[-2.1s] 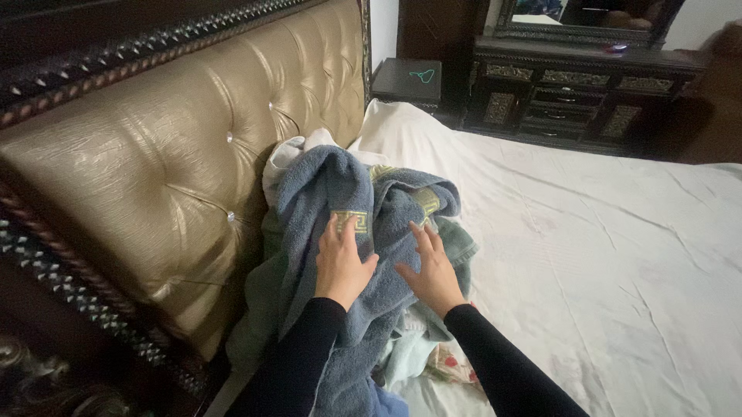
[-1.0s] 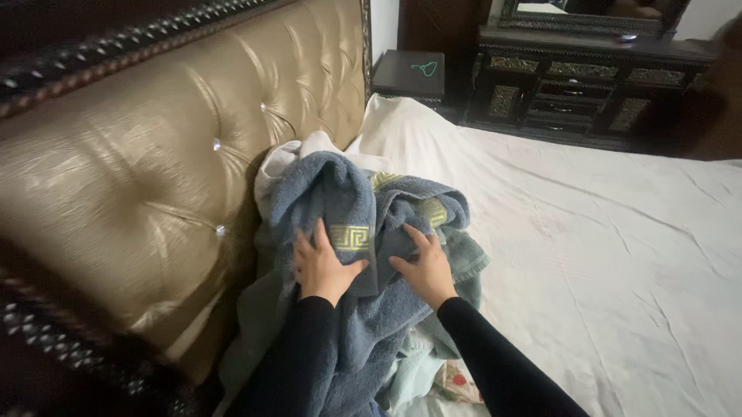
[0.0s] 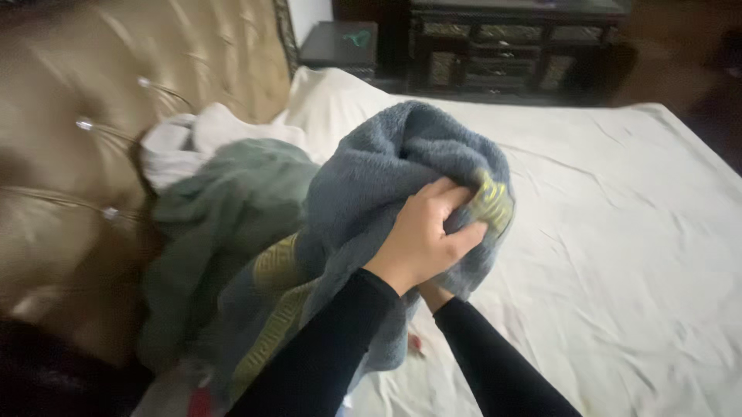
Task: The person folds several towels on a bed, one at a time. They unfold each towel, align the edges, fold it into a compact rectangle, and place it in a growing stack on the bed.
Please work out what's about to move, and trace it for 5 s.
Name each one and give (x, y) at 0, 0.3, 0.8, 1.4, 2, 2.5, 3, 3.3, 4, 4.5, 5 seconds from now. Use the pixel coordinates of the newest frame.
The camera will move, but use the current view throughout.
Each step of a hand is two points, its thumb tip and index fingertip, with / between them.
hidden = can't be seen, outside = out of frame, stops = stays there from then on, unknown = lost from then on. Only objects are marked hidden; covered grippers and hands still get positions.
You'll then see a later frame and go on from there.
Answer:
blue-grey towel with gold Greek-key border: (377, 214) (522, 245) (677, 316) outside (597, 314) (600, 320) (667, 308) (738, 298) (620, 303) (595, 308) (638, 281)
left hand: (484, 226)/(479, 196) (566, 293)/(528, 222) (632, 362)/(612, 268) (620, 268)/(690, 250) (562, 360)/(548, 321) (577, 318)/(573, 323) (639, 314)/(602, 333) (589, 287)/(572, 286) (586, 300)/(571, 300) (617, 372)/(625, 351) (605, 318)/(579, 340)
right hand: (441, 222)/(416, 203) (526, 249)/(498, 233) (660, 310)/(638, 297) outside outside (693, 383)/(676, 343) outside outside (737, 339)/(730, 317) outside outside

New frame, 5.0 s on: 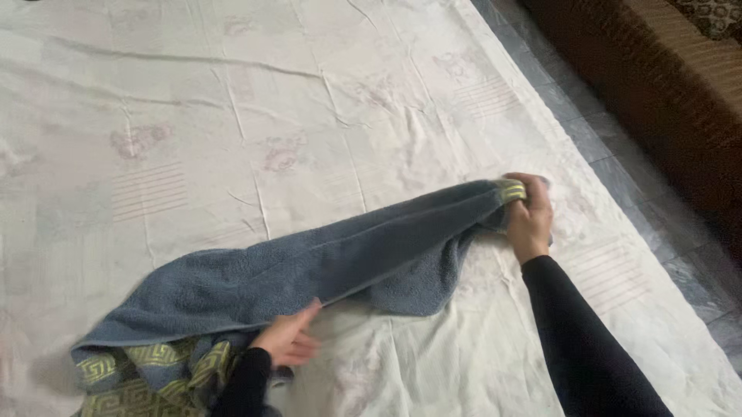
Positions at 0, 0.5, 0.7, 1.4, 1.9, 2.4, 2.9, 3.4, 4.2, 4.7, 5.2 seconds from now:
blue-grey towel with gold Greek-key border: (319, 272) (316, 253) (304, 260) (302, 241) (309, 233) (322, 290) (328, 277) (348, 281) (337, 296) (341, 283) (342, 287)
left hand: (312, 307)/(303, 327) (217, 291)/(206, 268) (179, 291)/(180, 297) (247, 269)/(243, 262) (249, 230)/(262, 238) (327, 343)/(326, 360) (373, 345)/(355, 305) (391, 334)/(378, 328) (399, 361)/(378, 369) (397, 359)/(389, 349) (397, 363)/(388, 356)
right hand: (517, 195)/(510, 174) (502, 176)/(494, 150) (470, 238)/(464, 214) (490, 228)/(499, 218) (496, 220)/(500, 215) (557, 226)/(580, 229) (464, 242)/(467, 241) (556, 221)/(546, 213) (497, 186)/(513, 179) (495, 166)/(496, 147) (498, 231)/(525, 222)

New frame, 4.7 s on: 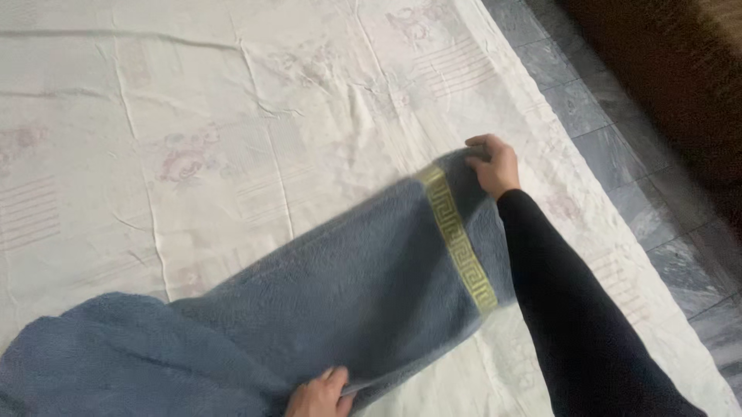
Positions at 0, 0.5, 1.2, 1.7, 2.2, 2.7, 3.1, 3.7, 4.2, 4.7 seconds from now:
blue-grey towel with gold Greek-key border: (278, 319) (286, 315) (307, 312) (312, 310) (242, 373) (215, 370) (266, 338) (228, 358) (225, 361) (192, 385)
left hand: (347, 400)/(340, 386) (351, 398)/(343, 388) (282, 379)/(278, 360) outside outside outside (106, 409)/(113, 391) outside (7, 372)/(1, 353) (77, 357)/(73, 336)
right hand: (469, 162)/(472, 138) (473, 241)/(505, 228) (407, 270)/(407, 246) (196, 360)/(189, 343) (107, 397)/(98, 387) (101, 358)/(108, 328) (157, 345)/(156, 305) (185, 343)/(196, 336) (186, 249)/(224, 237) (88, 276)/(95, 264)

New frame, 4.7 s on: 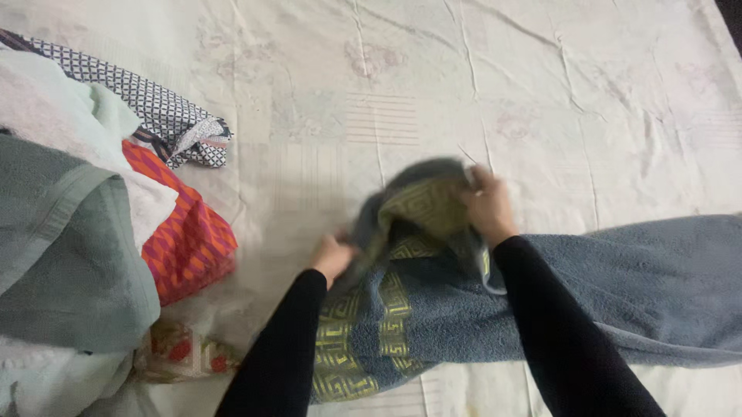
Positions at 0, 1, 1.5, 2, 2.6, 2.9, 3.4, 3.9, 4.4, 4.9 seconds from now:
blue-grey towel with gold Greek-key border: (493, 303) (498, 284) (501, 288) (509, 305) (503, 298) (504, 302) (514, 312) (509, 309) (484, 307) (459, 303)
left hand: (358, 248)/(345, 231) (302, 293)/(288, 299) (266, 277)/(251, 266) (237, 308)/(229, 310) (365, 349)/(377, 334) (362, 397)/(354, 359) (351, 410)/(348, 396) (274, 327)/(216, 296) (267, 309)/(264, 303) (251, 317)/(242, 315)
right hand: (459, 188)/(458, 181) (352, 351)/(345, 332) (498, 311)/(474, 257) (524, 343)/(520, 331) (550, 339)/(544, 329) (553, 389)/(542, 363) (553, 404)/(545, 383) (474, 331)/(481, 330) (347, 250)/(349, 235) (290, 252)/(273, 227)

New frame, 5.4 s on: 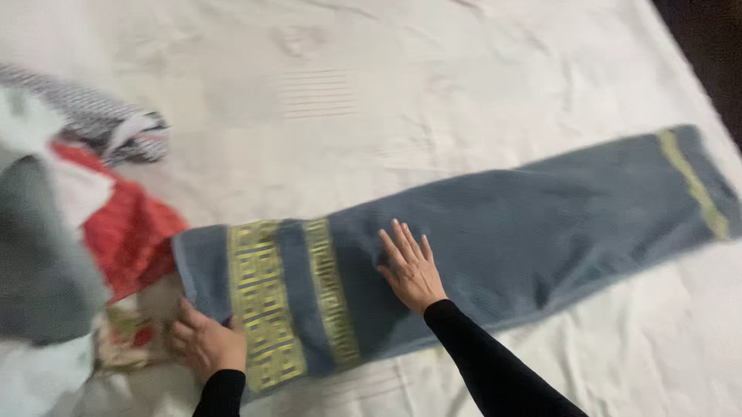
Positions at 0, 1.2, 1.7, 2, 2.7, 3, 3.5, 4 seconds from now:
blue-grey towel with gold Greek-key border: (464, 255) (478, 247) (533, 239) (536, 237) (542, 247) (576, 234) (469, 253) (426, 264)
left hand: (239, 316)/(181, 300) (524, 293)/(532, 269) (584, 258)/(596, 231) (606, 262)/(613, 232) (678, 276)/(646, 235) (640, 215)/(603, 200) (539, 248)/(522, 243) (503, 256)/(484, 246)
right hand: (380, 270)/(382, 235) (674, 251)/(681, 232) (666, 196)/(679, 173) (656, 183)/(672, 172) (689, 199)/(678, 198) outside/(711, 154) (588, 222)/(595, 196) (622, 212)/(616, 195)

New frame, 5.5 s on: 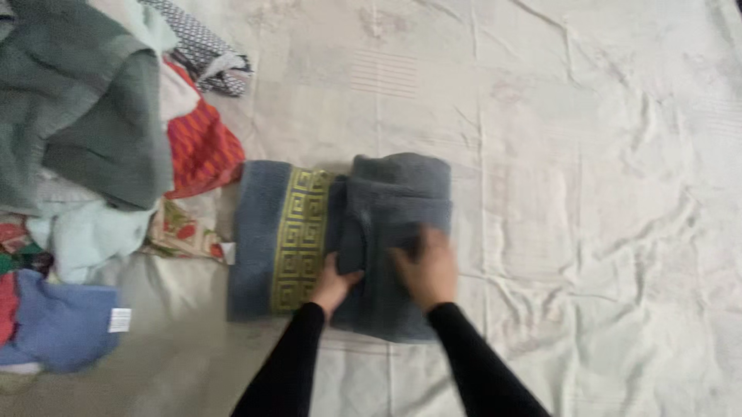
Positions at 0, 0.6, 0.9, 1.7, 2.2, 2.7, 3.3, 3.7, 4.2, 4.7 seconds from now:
blue-grey towel with gold Greek-key border: (348, 247) (321, 234) (280, 229) (362, 257) (620, 339) outside outside outside outside outside
left hand: (359, 262)/(334, 248) (297, 256)/(309, 257) (253, 247)/(238, 251) (310, 270)/(313, 267) (526, 321)/(516, 320) (725, 271)/(691, 261) (702, 210)/(667, 176) (700, 223)/(685, 204) (717, 310)/(703, 298) (521, 341)/(515, 325)
right hand: (392, 251)/(422, 226) (339, 245)/(383, 198) (289, 244)/(324, 209) (408, 281)/(410, 247) (697, 369)/(655, 322) outside outside outside outside (569, 365)/(573, 338)

